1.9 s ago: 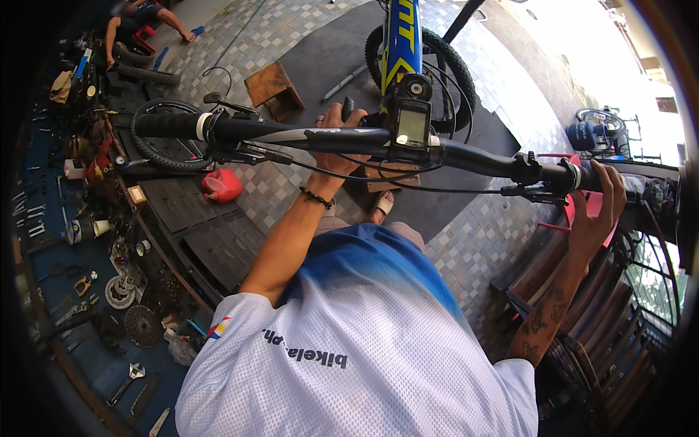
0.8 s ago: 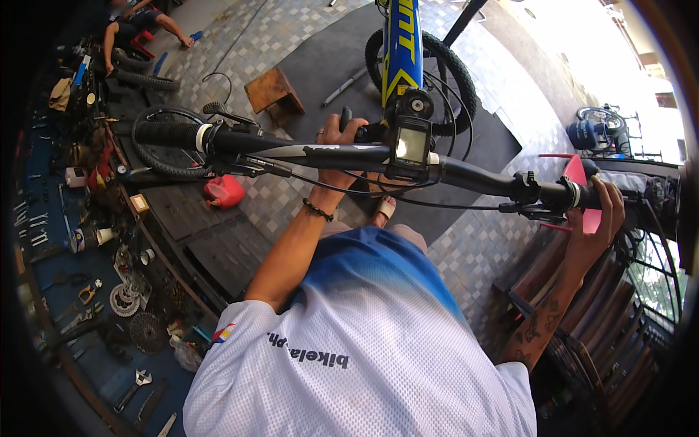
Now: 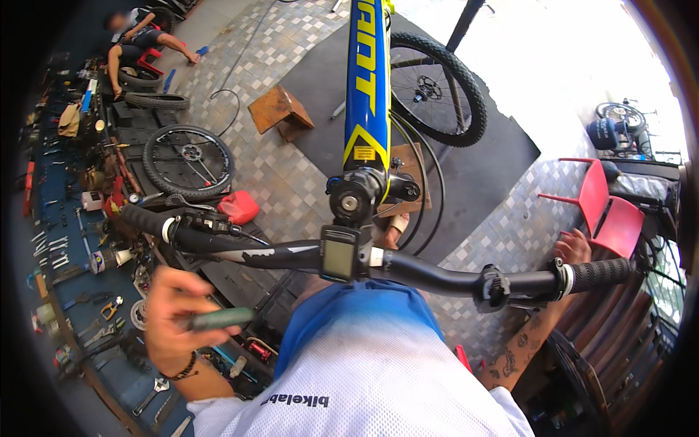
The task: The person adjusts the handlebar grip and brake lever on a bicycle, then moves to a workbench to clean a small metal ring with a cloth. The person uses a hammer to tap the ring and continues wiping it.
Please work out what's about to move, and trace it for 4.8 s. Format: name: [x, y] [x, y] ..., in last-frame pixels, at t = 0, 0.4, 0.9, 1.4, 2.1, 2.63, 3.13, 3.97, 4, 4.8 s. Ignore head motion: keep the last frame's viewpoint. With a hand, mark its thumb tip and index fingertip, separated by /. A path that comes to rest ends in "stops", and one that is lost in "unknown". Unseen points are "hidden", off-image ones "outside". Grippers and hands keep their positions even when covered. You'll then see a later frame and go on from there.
blue and yellow bicycle: [368, 115] [368, 115] [361, 113] [363, 112] [368, 100] stops
dark green T-handle hex wrench: [216, 319] [491, 165] [449, 202] [450, 200] [457, 182] [461, 172] [517, 199] [163, 280] [160, 282] [116, 329]
left hand: [231, 330]/[215, 290] [454, 170]/[463, 139] [335, 205]/[325, 163] [336, 194]/[324, 160] [285, 194]/[279, 166] [217, 233]/[214, 205] [271, 289]/[270, 277] [169, 289]/[164, 286] [168, 292]/[162, 289] [201, 322]/[204, 321]
right hand: [581, 243]/[580, 230] [456, 192]/[483, 137] [450, 214]/[468, 192] [454, 210]/[464, 189] [469, 183]/[479, 163] [477, 143]/[467, 182] [503, 191]/[508, 191] [153, 276]/[164, 272] [153, 281]/[163, 276] [116, 324]/[113, 329]

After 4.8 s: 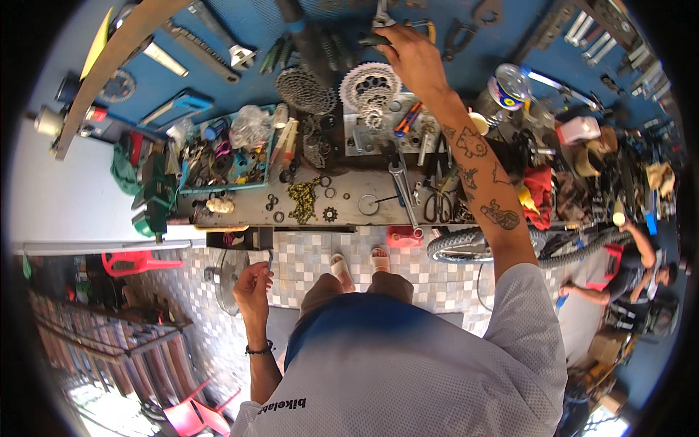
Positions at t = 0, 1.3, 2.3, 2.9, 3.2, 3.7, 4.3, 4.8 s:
left hand: [264, 270]/[266, 265] [354, 404]/[352, 401] outside outside outside outside outside outside
right hand: [381, 48]/[378, 32] outside outside [276, 359]/[281, 354] [351, 270]/[356, 266] [400, 269]/[403, 266] [509, 280]/[514, 280] [465, 274]/[466, 271]

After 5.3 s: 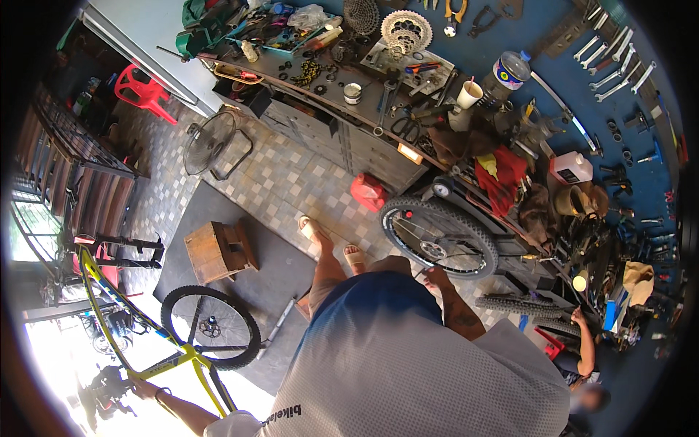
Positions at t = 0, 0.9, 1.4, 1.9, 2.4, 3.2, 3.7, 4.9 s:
blue and yellow bicycle: [131, 324] [132, 325] [131, 323] [131, 324] [131, 324] [130, 324] [128, 321] [89, 189]
left hand: [127, 377]/[125, 377] [124, 369]/[130, 381] [125, 373]/[132, 383] [125, 374]/[133, 385] [125, 373]/[133, 383] [125, 372]/[132, 383] [129, 378]/[134, 385] [184, 212]/[182, 211]
right hand: [418, 270]/[421, 276] [404, 254]/[406, 258] [405, 251]/[407, 258] [403, 250]/[405, 257] [404, 252]/[405, 258] [404, 252]/[405, 258] [366, 210]/[370, 207] [297, 43]/[302, 39]

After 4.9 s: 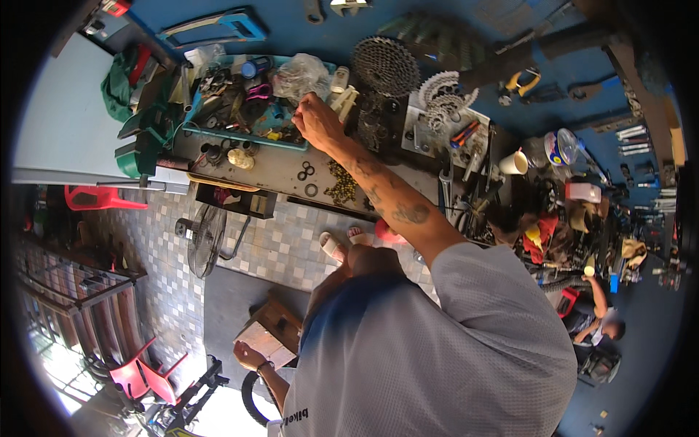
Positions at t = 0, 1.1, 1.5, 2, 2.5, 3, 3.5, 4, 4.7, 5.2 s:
thick black bearing cup: hidden hidden hidden hidden hidden hidden hidden [412, 206] [454, 240] [390, 212]
left hand: [242, 344]/[238, 341] [260, 314]/[257, 312] [269, 306]/[269, 303] [231, 339]/[272, 290] [215, 334]/[244, 313] [335, 187]/[326, 169] [330, 147]/[312, 132] [398, 218]/[403, 188] [444, 253]/[448, 224] [388, 219]/[385, 201]
right hand: [297, 122]/[303, 113] [424, 159]/[422, 145] [477, 147]/[477, 138] [310, 323]/[306, 310] [287, 347]/[283, 322] [384, 321]/[387, 307] [443, 282]/[446, 271] [423, 253]/[433, 224] [437, 252]/[450, 222] [456, 245]/[459, 240]

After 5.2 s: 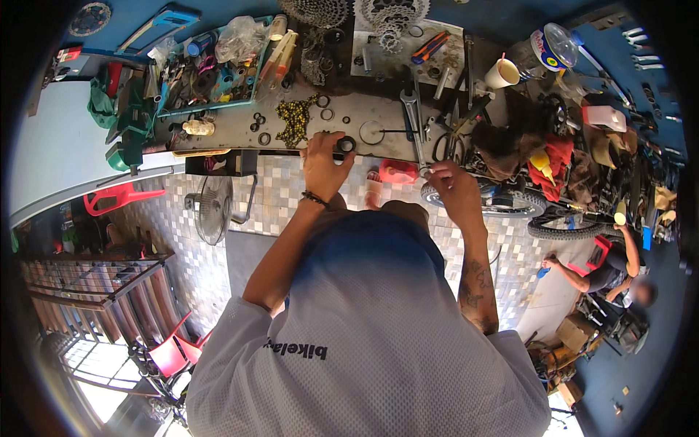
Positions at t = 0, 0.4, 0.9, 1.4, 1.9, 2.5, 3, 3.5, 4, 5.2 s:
small silver bearing ring: [327, 114] [327, 114] [327, 114] [329, 126] [333, 145] [341, 172] [325, 164] [327, 164] [366, 133] [391, 158]
thin dark spacer ring: hidden hidden hidden hidden hidden hidden [375, 181] [395, 115] [387, 122] [387, 122]
small steel socket: [426, 173] hidden hidden hidden [345, 145] [381, 159] [412, 173] hidden hidden hidden
left hand: [350, 154]/[342, 135] [334, 166]/[328, 146] [329, 129]/[322, 120] [324, 116]/[319, 110] [320, 154]/[326, 143] [338, 184]/[340, 174] [300, 168]/[318, 164] [307, 171]/[319, 160] [349, 142]/[357, 135] [393, 154]/[399, 152]
right hand: [428, 175]/[435, 170] [432, 133]/[433, 127] [413, 160]/[416, 151] [446, 193]/[454, 186] [358, 155]/[353, 139] [351, 167]/[349, 158] [391, 166]/[394, 157] [395, 111]/[396, 104] [409, 131]/[414, 99] [412, 190]/[426, 161]

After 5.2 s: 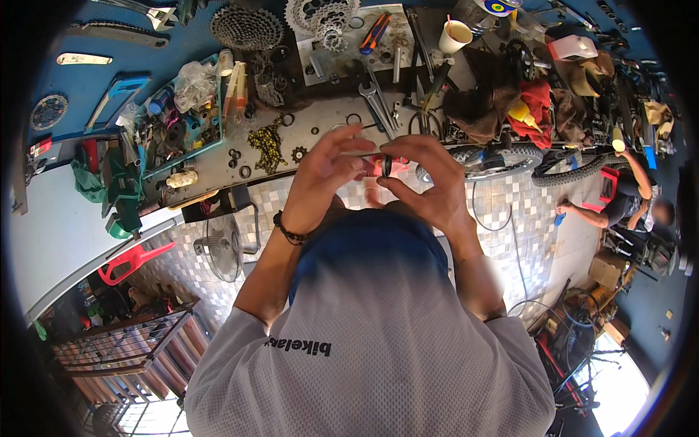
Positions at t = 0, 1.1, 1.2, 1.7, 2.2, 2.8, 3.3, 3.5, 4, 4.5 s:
small silver bearing ring: [358, 154] [322, 166] [306, 176] hidden hidden hidden hidden hidden hidden hidden
small dark metal ring: [387, 166] [371, 169] [370, 156] [363, 144] stops
small wooden stool: hidden hidden hidden hidden [426, 268] [415, 274] [349, 234] [351, 222] [361, 213] [342, 245]
left hand: [358, 150]/[366, 146] [319, 167]/[331, 173] [308, 176]/[320, 185] [305, 194]/[325, 197] [285, 210]/[291, 207] [316, 202]/[316, 203] [314, 198]/[316, 199] [320, 194]/[322, 191] [355, 195]/[360, 192] [274, 172]/[281, 161]
right hand: [387, 180]/[390, 148] [377, 178]/[381, 168] [374, 165]/[378, 157] [338, 189]/[344, 179] [397, 265]/[408, 265] [405, 276]/[405, 276] [394, 219]/[396, 219] [406, 200]/[408, 200] [429, 225]/[431, 224] [459, 181]/[469, 174]

